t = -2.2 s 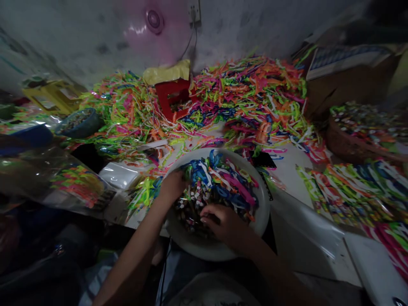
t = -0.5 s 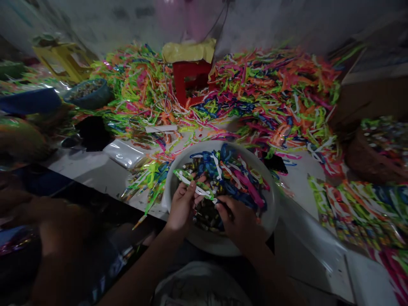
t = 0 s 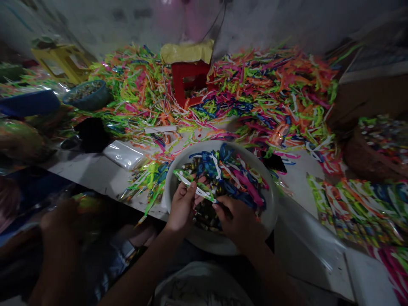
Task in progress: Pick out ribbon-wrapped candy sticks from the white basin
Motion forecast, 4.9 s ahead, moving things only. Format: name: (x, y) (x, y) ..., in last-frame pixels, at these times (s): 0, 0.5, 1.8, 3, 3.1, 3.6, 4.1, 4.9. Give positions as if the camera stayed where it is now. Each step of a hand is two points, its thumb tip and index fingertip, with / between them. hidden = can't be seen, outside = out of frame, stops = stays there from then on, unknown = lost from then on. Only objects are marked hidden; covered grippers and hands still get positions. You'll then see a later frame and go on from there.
blue and white ribbon candy stick: hidden hidden hidden hidden hidden (206, 161) (232, 205) (213, 191)
left hand: (197, 182)/(196, 174) (201, 185)/(202, 180) (200, 183)/(197, 176) (149, 157)/(142, 145) (160, 161)/(154, 145) (199, 171)/(214, 165) (223, 229)/(238, 223) (220, 204)/(223, 199)
right hand: (217, 205)/(216, 201) (221, 200)/(218, 204) (217, 206)/(221, 207) (216, 224)/(216, 219) (216, 216)/(211, 206) (219, 225)/(214, 219) unknown

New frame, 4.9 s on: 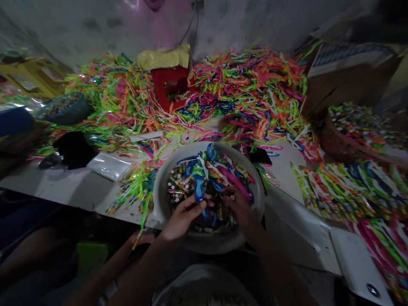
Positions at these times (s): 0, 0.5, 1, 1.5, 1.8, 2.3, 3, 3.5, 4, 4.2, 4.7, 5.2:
blue and white ribbon candy stick: (200, 192) (212, 214) (190, 192) (190, 194) (190, 195) (192, 201) hidden hidden hidden hidden hidden hidden
navy and white ribbon candy stick: hidden hidden hidden hidden hidden hidden hidden (206, 160) (199, 209) (199, 204) (186, 194) (189, 195)
left hand: (208, 204)/(211, 198) (206, 214)/(219, 205) (196, 194)/(194, 183) (196, 194)/(193, 186) (198, 195)/(194, 189) (201, 205)/(200, 200) (171, 176)/(172, 170) (208, 168)/(202, 169) (199, 214)/(198, 189) (204, 202)/(202, 190) (191, 189)/(195, 186) (194, 190)/(197, 187)
right hand: (227, 196)/(220, 192) (225, 207)/(221, 193) (217, 210)/(212, 204) (212, 213)/(211, 214) (210, 214)/(212, 215) (209, 219)/(209, 218) (204, 222)/(204, 218) (212, 217)/(209, 214) (213, 211)/(217, 214) (210, 216)/(214, 217) (212, 212)/(212, 210) (211, 211)/(213, 208)

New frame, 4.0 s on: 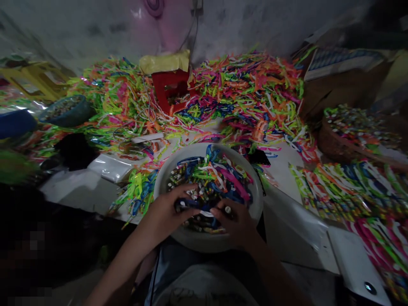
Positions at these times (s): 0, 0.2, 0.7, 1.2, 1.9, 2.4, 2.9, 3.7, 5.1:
navy and white ribbon candy stick: (199, 208) (199, 203) (186, 193) (188, 195) (190, 195) (192, 200) (191, 199) (135, 164) hidden
left hand: (199, 212)/(198, 188) (203, 201)/(201, 189) (191, 188)/(194, 186) (194, 189)/(197, 186) (194, 189)/(197, 188) (200, 200)/(205, 193) (195, 198)/(202, 192) (139, 169)/(136, 166) (188, 207)/(199, 204)
right hand: (212, 210)/(216, 213) (209, 214)/(213, 216) (211, 211)/(212, 210) (210, 210)/(212, 207) (210, 211)/(211, 206) (210, 215)/(207, 211) (208, 219)/(208, 215) (207, 226)/(215, 229) (226, 192)/(221, 190)

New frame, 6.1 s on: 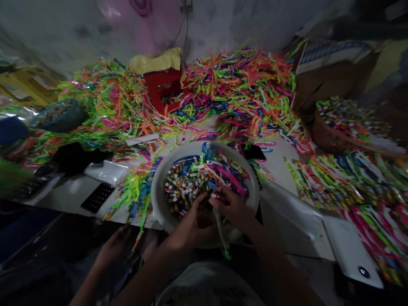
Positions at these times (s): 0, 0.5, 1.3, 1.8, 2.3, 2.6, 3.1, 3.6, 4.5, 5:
green and white ribbon candy stick: (221, 229) (194, 192) (189, 192) (190, 192) (189, 192) (191, 194) (193, 197) (115, 168) hidden hidden
left hand: (220, 228)/(208, 194) (195, 192)/(197, 189) (192, 189)/(189, 187) (190, 189)/(191, 187) (190, 189)/(190, 187) (191, 190)/(193, 186) (197, 196)/(201, 190) (125, 176)/(126, 173) (182, 167)/(186, 162) (184, 178)/(184, 170)
right hand: (211, 200)/(213, 196) (218, 195)/(214, 192) (213, 206)/(212, 201) (212, 206)/(210, 200) (213, 206)/(210, 202) (211, 209)/(210, 206) (215, 205)/(216, 209) (204, 221)/(206, 221) (198, 213)/(196, 212) (198, 202)/(201, 204)

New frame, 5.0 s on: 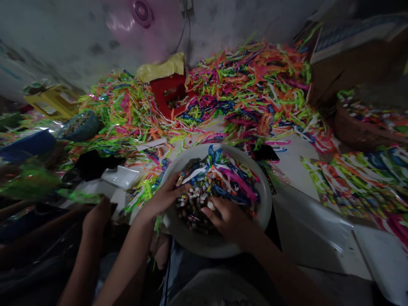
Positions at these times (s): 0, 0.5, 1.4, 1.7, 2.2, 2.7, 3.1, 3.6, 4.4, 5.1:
blue and white ribbon candy stick: (193, 175) (210, 196) (185, 190) (188, 193) (190, 195) (192, 195) (195, 201) hidden hidden hidden
left hand: (189, 184)/(190, 175) (204, 208)/(202, 201) (191, 190)/(191, 184) (194, 193)/(193, 186) (195, 194)/(195, 188) (197, 195)/(197, 189) (205, 204)/(208, 197) unknown
right hand: (205, 209)/(207, 211) (215, 195)/(217, 189) (212, 214)/(210, 208) (211, 214)/(207, 207) (211, 215)/(212, 211) (211, 216)/(216, 220) (210, 215)/(208, 214) (206, 224)/(207, 213) (205, 224)/(201, 220) (225, 194)/(223, 189)

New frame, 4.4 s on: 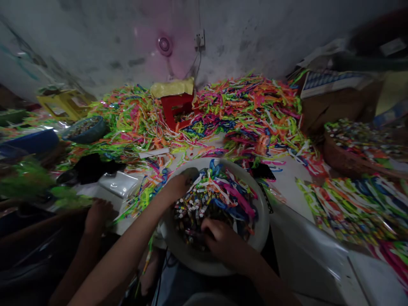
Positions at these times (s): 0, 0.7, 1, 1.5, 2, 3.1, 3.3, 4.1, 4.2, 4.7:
blue and white ribbon candy stick: hidden (195, 216) (202, 226) (191, 225) (186, 205) (183, 206) (183, 206) (188, 209) (188, 208) (143, 184)
right hand: (203, 237)/(200, 233) (226, 206)/(224, 202) (220, 207)/(216, 202) (203, 226)/(207, 224) (214, 213)/(212, 212) (209, 222)/(206, 219) (209, 221)/(206, 218) (210, 221)/(211, 225) (210, 220)/(210, 223) (203, 232)/(197, 216)

